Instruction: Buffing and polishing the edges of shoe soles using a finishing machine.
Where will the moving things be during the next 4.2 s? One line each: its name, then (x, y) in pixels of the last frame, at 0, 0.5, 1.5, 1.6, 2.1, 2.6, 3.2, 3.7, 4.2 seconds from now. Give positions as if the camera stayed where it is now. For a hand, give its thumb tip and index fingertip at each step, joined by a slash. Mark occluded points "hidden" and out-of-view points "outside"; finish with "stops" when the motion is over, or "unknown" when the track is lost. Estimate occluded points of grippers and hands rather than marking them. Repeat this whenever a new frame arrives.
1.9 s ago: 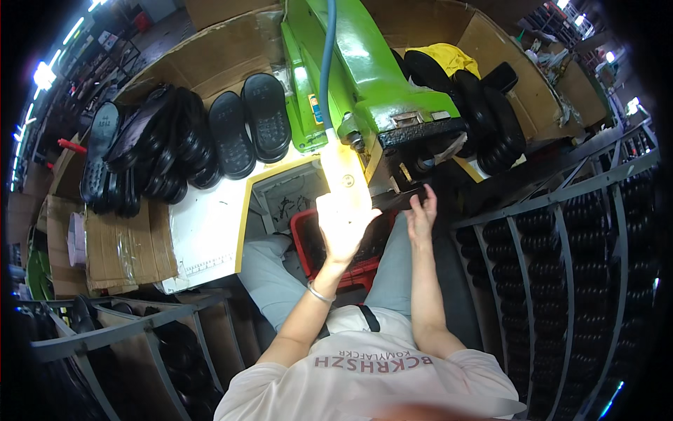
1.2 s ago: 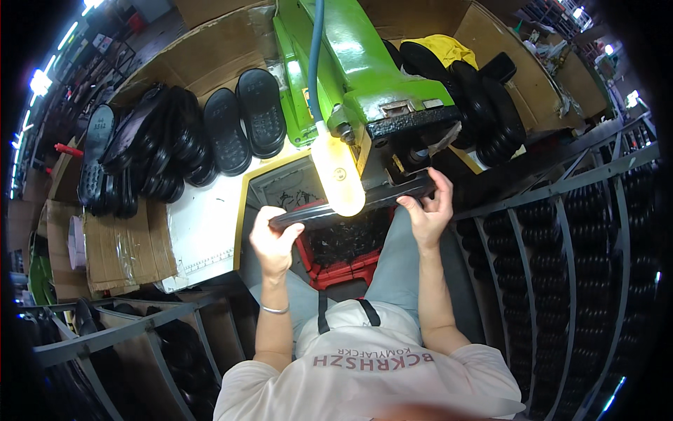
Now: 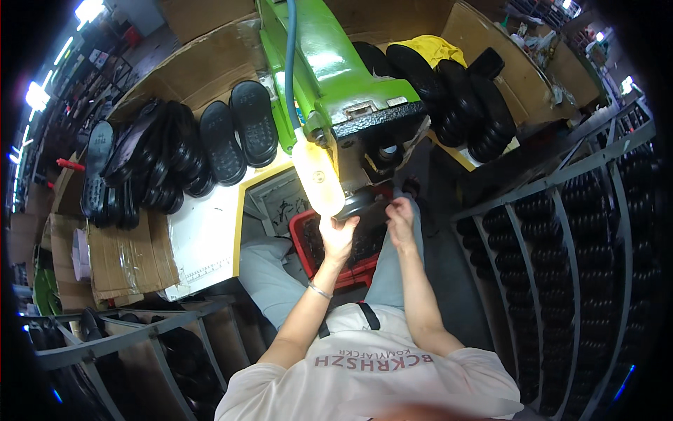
black shoe sole: (355, 202) (366, 200) (252, 117) stops
black shoe sole: (133, 138) (133, 138) (133, 138) (133, 138) (107, 162) (229, 259) (373, 200) (338, 211) (320, 216)
left hand: (357, 216)/(340, 203) (318, 232)/(297, 214) (212, 168)/(209, 169) (167, 170)/(150, 158) (114, 232)/(95, 233) (212, 313)/(196, 306) (328, 232)/(315, 217) (296, 238)/(281, 224) (301, 244)/(287, 232)
right hand: (384, 208)/(394, 200) (400, 192)/(421, 185) (365, 229)/(367, 222) (368, 228)/(369, 222) (333, 232)/(334, 226) (267, 218)/(270, 221) (419, 191)/(451, 163) (384, 194)/(405, 164) (348, 208)/(367, 190)

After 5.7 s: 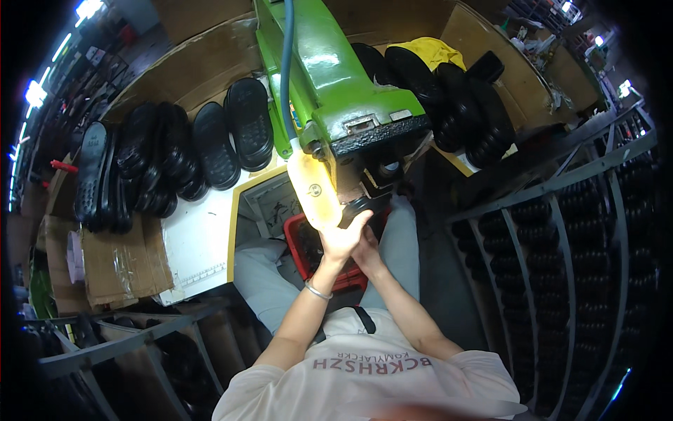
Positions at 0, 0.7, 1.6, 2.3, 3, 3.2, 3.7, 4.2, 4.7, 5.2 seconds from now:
black shoe sole: (357, 208) (365, 211) (371, 209) (372, 211) (380, 206) (371, 205) (375, 202) (375, 205) (346, 219) (315, 224)
left hand: (361, 211)/(352, 203) (362, 214)/(353, 206) (363, 218)/(355, 210) (359, 222)/(346, 209) (346, 225)/(332, 212) (331, 229)/(318, 219) (367, 212)/(342, 204) (337, 222)/(323, 218) (287, 240)/(276, 237) (287, 254)/(277, 246)
right hand: (359, 230)/(358, 220) (360, 236)/(358, 225) (365, 233)/(367, 223) (383, 218)/(392, 202) (410, 205)/(429, 191) (404, 202)/(425, 181) (385, 208)/(387, 196) (412, 193)/(434, 179) (377, 208)/(408, 178) (338, 224)/(367, 196)

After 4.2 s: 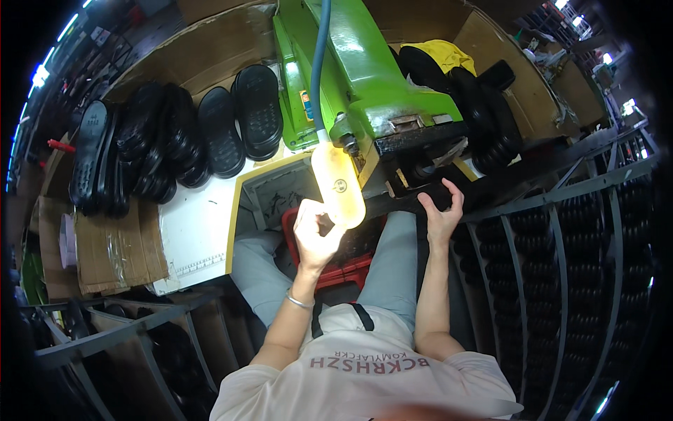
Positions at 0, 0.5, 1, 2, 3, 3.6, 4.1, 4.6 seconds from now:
black shoe sole: (384, 203) (355, 215) (321, 219) (394, 201) (215, 165) (278, 244) (399, 190) (377, 190)
left hand: (345, 219)/(331, 213) (292, 234)/(281, 230) (288, 247)/(279, 239) (360, 220)/(341, 199) (209, 219)/(184, 214) (253, 284)/(229, 276) (353, 218)/(336, 195) (325, 219)/(311, 201)
right hand: (420, 194)/(442, 182) (387, 207)/(420, 180) (346, 220)/(378, 194) (427, 196)/(442, 191) (337, 273)/(333, 260) (361, 219)/(354, 197) (438, 189)/(467, 166) (415, 182)/(450, 159)

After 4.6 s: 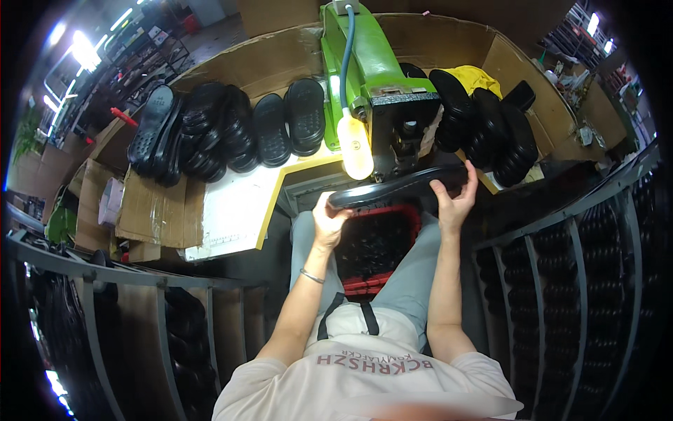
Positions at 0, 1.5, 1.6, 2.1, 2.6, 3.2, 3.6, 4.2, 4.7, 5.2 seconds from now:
black shoe sole: (397, 187) (269, 123) stops
black shoe sole: (204, 108) (198, 102) (198, 105) (195, 146) (396, 201) (350, 205) (352, 209) (386, 209) (408, 197) (346, 210)
left hand: (350, 209)/(340, 193) (193, 113)/(189, 119) (177, 115)/(177, 122) (156, 198)/(161, 204) (358, 218)/(346, 202) (320, 216)/(304, 205) (335, 225)/(326, 212) (381, 215)/(372, 203) (375, 210)/(364, 195) (299, 225)/(289, 216)
right hand: (431, 181)/(462, 161) (363, 237)/(363, 232) (363, 237)/(363, 233) (379, 247)/(380, 241) (439, 200)/(460, 179) (394, 197)/(423, 174) (366, 205)/(395, 184) (397, 216)/(401, 205) (441, 194)/(463, 182) (391, 205)/(419, 178)

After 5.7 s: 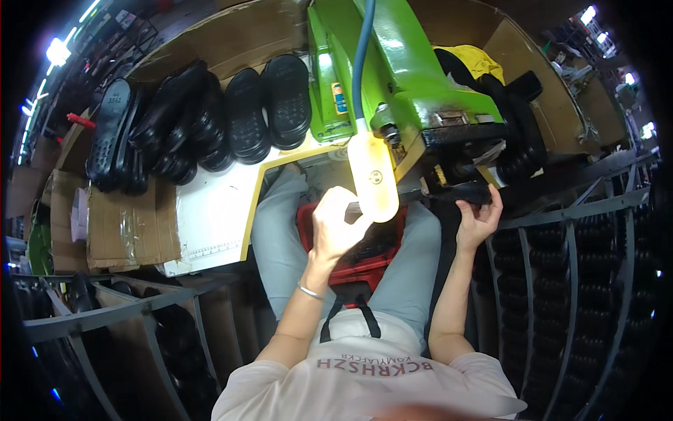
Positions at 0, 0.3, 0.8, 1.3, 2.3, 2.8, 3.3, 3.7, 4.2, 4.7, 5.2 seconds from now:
black shoe sole: (419, 197) (410, 197) (344, 213) (349, 212) (405, 201) (261, 202) (292, 91) (286, 94) stops
black shoe sole: (167, 103) (167, 103) (167, 103) (167, 103) (167, 103) (167, 103) (167, 103) (162, 106) (309, 246) (394, 201) (338, 212)
left hand: (369, 210)/(357, 200) (364, 209)/(348, 205) (301, 236)/(283, 231) (364, 213)/(355, 198) (366, 227)/(349, 204) (240, 264)/(215, 253) (296, 136)/(287, 114) (161, 143)/(147, 134) (281, 279)/(260, 264) (354, 222)/(337, 205) (286, 230)/(271, 219)
right hand: (455, 200)/(488, 185) (448, 198)/(480, 181) (386, 212)/(417, 185) (382, 207)/(401, 189) (445, 197)/(463, 192) (352, 224)/(364, 204) (375, 223)/(378, 215) (365, 235)/(366, 229) (384, 227)/(387, 205) (440, 194)/(469, 169) (374, 210)/(415, 182)

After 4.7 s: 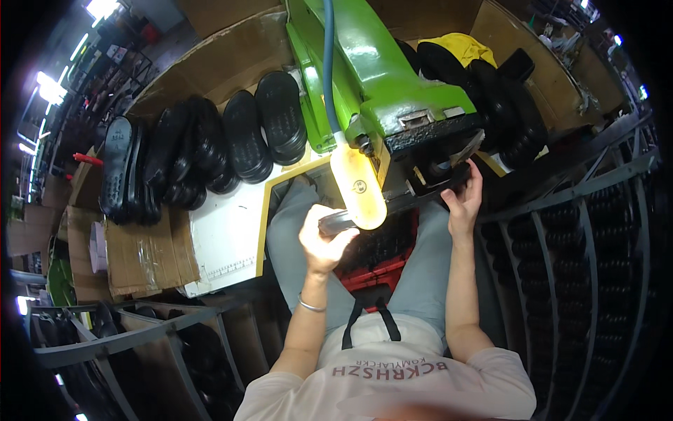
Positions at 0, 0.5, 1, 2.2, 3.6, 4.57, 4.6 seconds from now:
black shoe sole: (395, 202) (343, 220) (378, 214) (385, 209) (347, 224) (372, 215) (369, 215)
left hand: (357, 228)/(339, 214) (294, 243)/(280, 234) (370, 215)/(366, 205) (329, 235)/(309, 224) (291, 243)/(287, 240) (347, 228)/(325, 228) (341, 230)/(319, 231)
right hand: (441, 189)/(469, 159) (377, 213)/(415, 180) (377, 212)/(400, 192) (427, 203)/(449, 176) (390, 216)/(416, 186) (417, 205)/(443, 177) (410, 207)/(436, 179)

